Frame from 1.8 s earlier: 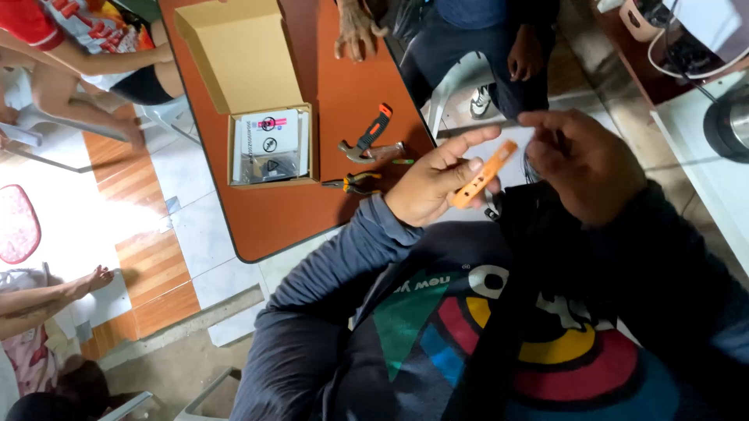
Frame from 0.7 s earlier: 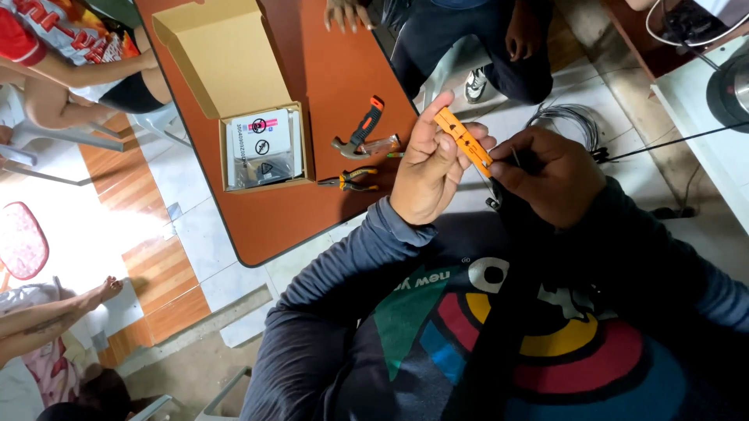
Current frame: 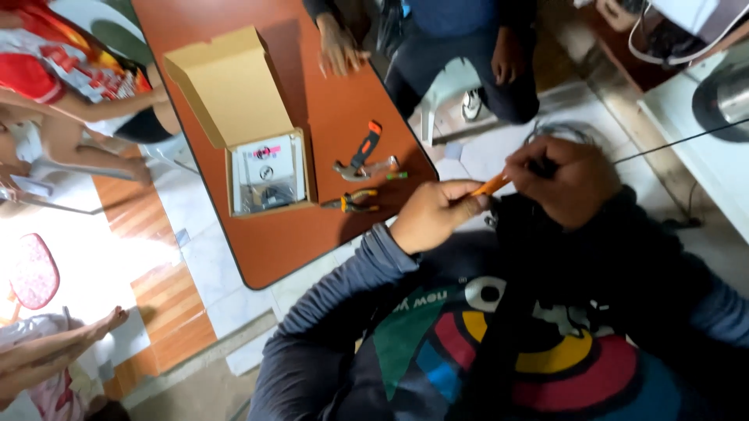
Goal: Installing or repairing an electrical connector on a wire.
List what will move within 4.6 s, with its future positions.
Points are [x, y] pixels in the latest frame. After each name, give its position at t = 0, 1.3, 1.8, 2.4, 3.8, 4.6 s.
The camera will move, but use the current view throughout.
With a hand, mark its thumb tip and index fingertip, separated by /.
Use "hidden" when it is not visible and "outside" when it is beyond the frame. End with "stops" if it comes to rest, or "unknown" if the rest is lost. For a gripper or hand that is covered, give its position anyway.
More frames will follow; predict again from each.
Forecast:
orange cable stripping tool: [491, 186] [486, 152] [469, 143] [453, 135] [491, 151] [479, 148]
thin black cable: [541, 166] [575, 192] [609, 166] [587, 175] [563, 205] [554, 212]
left hand: [483, 204]/[488, 194] [478, 156]/[492, 122] [600, 384]/[655, 369] [443, 156]/[443, 105] [485, 159]/[500, 141] [463, 154]/[483, 137]
right hand: [511, 174]/[515, 165] [571, 205]/[583, 187] [607, 195]/[623, 171] [587, 199]/[579, 182] [566, 224]/[573, 210] [562, 233]/[568, 223]

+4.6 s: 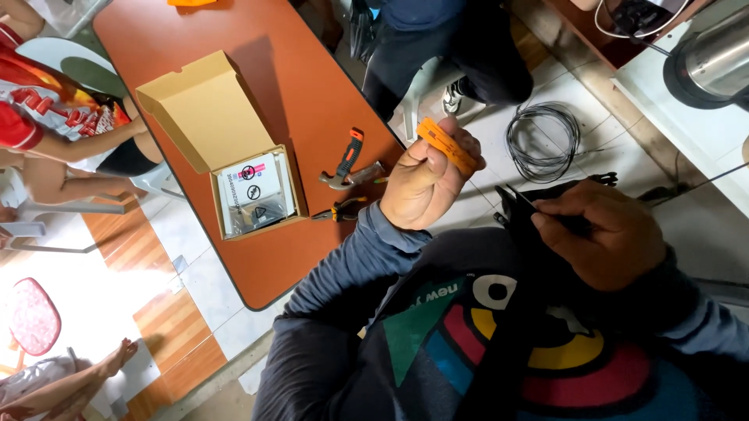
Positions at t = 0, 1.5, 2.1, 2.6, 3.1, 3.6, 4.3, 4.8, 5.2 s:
orange cable stripping tool: [447, 147] [483, 189] [438, 133] [412, 124] [418, 123] [425, 123] [437, 134] [438, 137] [448, 134]
thin black cable: [529, 202] [530, 171] [521, 159] [513, 188] stops
left hand: [432, 155]/[450, 136] [472, 172]/[501, 139] [421, 141]/[442, 116] [394, 134]/[406, 101] [399, 131]/[397, 88] [410, 133]/[410, 104] [420, 142]/[420, 117] [418, 141]/[423, 121] [425, 138]/[401, 88]
right hand: [539, 223]/[545, 212] [526, 178]/[531, 162] [530, 178]/[535, 166] [529, 211]/[533, 194] stops

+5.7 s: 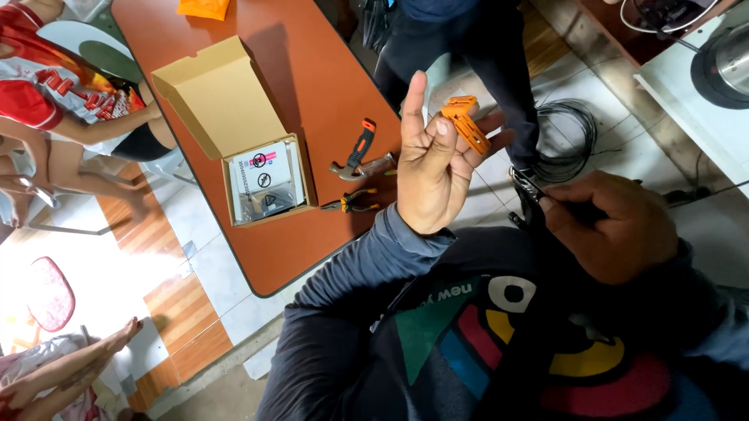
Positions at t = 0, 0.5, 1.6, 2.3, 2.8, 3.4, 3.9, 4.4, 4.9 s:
orange cable stripping tool: [467, 125] [466, 126] [477, 132] [471, 124] [478, 130] [462, 125] [442, 111] [439, 111] [435, 115]
thin black cable: [535, 192] [545, 188] [539, 186] [533, 187] [541, 186] [547, 188] [612, 158] [600, 138] [582, 119]
left hand: [441, 126]/[423, 82] [439, 123]/[428, 79] [454, 132]/[432, 82] [450, 124]/[430, 75] [461, 139]/[431, 89] [444, 125]/[421, 78] [409, 112]/[413, 65] [403, 112]/[406, 59] [401, 113]/[404, 69]
right hand: [548, 212]/[554, 198] [557, 210]/[563, 196] [549, 206]/[556, 193] [546, 209]/[554, 200] [554, 205]/[560, 195] [560, 206]/[565, 190] [626, 190]/[628, 173] [610, 185]/[614, 151] [594, 162]/[595, 130]

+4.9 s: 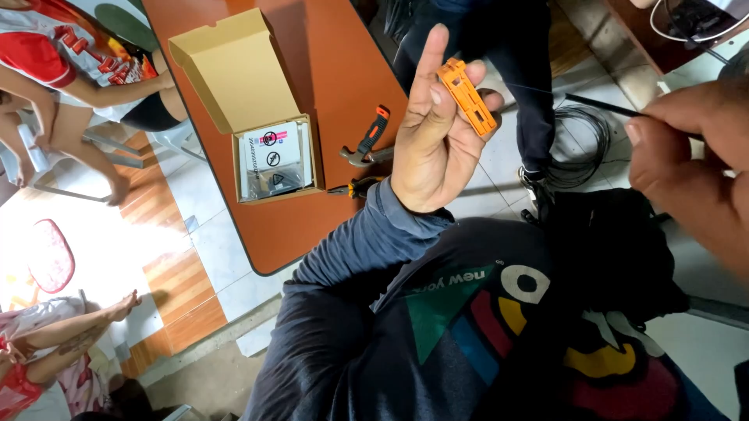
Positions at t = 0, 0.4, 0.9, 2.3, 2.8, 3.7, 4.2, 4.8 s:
orange cable stripping tool: [467, 99] [467, 102] [474, 99] [491, 124] [491, 127] [490, 129] [493, 133] [500, 137]
thin black cable: [618, 111] [599, 103] [540, 121] [535, 137] [533, 139] [531, 150] [527, 158] [529, 163]
left hand: [433, 94]/[439, 50] [434, 97]/[440, 53] [441, 100]/[437, 53] [468, 128]/[460, 71] [449, 117]/[490, 108] [496, 135]/[498, 112] [498, 134]/[499, 115] [505, 137]/[507, 120]
right hand: [627, 157]/[631, 123] [610, 136]/[619, 118] [558, 171]/[567, 150] [518, 149]/[505, 128] [514, 147]/[514, 144] [511, 158]/[516, 149] [522, 169]/[538, 159] [532, 176]/[545, 172]

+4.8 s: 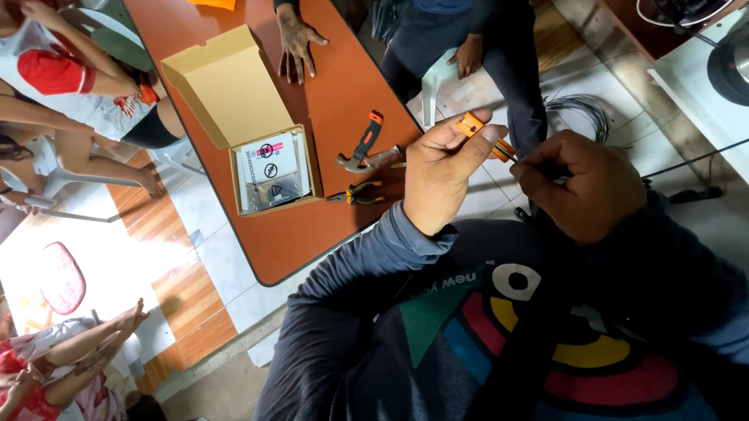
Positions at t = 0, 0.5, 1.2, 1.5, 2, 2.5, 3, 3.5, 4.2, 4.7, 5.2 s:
orange cable stripping tool: [483, 136] [482, 132] [448, 105] [406, 98] [447, 152] [377, 113] [444, 152] [347, 102] [316, 108] hidden hidden
thin black cable: [515, 160] [519, 162] [540, 181] [544, 185] [529, 183] [530, 186] [527, 182] [529, 185] [533, 192] [541, 173] [540, 168]
left hand: [488, 136]/[490, 118] [484, 130]/[487, 110] [446, 102]/[445, 119] [400, 89]/[410, 84] [488, 179]/[458, 147] [416, 115]/[382, 107] [488, 177]/[456, 146] [374, 97]/[348, 93] [344, 90]/[324, 100] [346, 197]/[342, 191] [337, 210]/[327, 206]
right hand: [518, 174]/[531, 169] [525, 179]/[541, 173] [554, 198]/[568, 192] [554, 202]/[569, 195] [541, 200]/[551, 192] [539, 203]/[551, 195] [535, 199]/[547, 192] [539, 203]/[551, 194] [542, 203]/[559, 194] [551, 191]/[561, 181] [547, 184]/[556, 175]

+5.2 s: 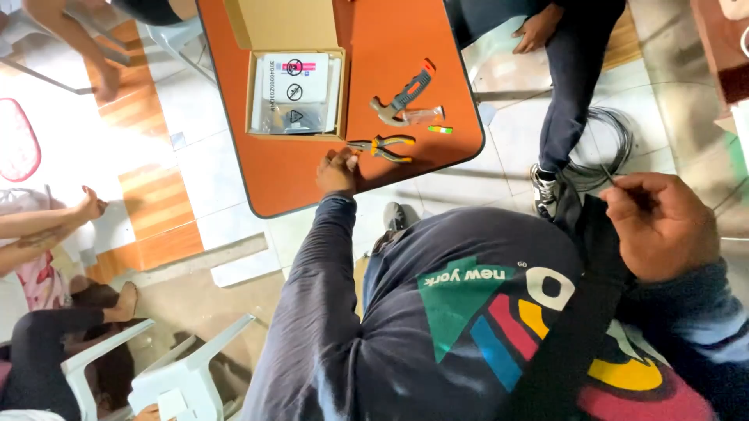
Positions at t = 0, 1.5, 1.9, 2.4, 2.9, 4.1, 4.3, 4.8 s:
thin black cable: [610, 178] [546, 128] [523, 127] [530, 125] [552, 124] [558, 117] [552, 116] [581, 103]
small clear plastic bag: [423, 115] [514, 169] [507, 154] [516, 153] [520, 155] [534, 144] [533, 141] [564, 113]
small orange connector cap: hidden [533, 139] [508, 144] [513, 143] hidden hidden [506, 167] [520, 138]
left hand: [353, 156]/[344, 150] [505, 168]/[521, 158] [486, 137]/[525, 150] [504, 142]/[537, 158] [507, 139]/[532, 165] [515, 141]/[542, 161] [515, 145]/[527, 161] [510, 144]/[536, 134]
right hand: [612, 197]/[623, 189] [552, 137]/[545, 129] [520, 141]/[523, 122] [522, 140]/[529, 132] [532, 135]/[537, 129] [539, 147]/[540, 111] [537, 149]/[534, 125] [551, 123]/[561, 119]

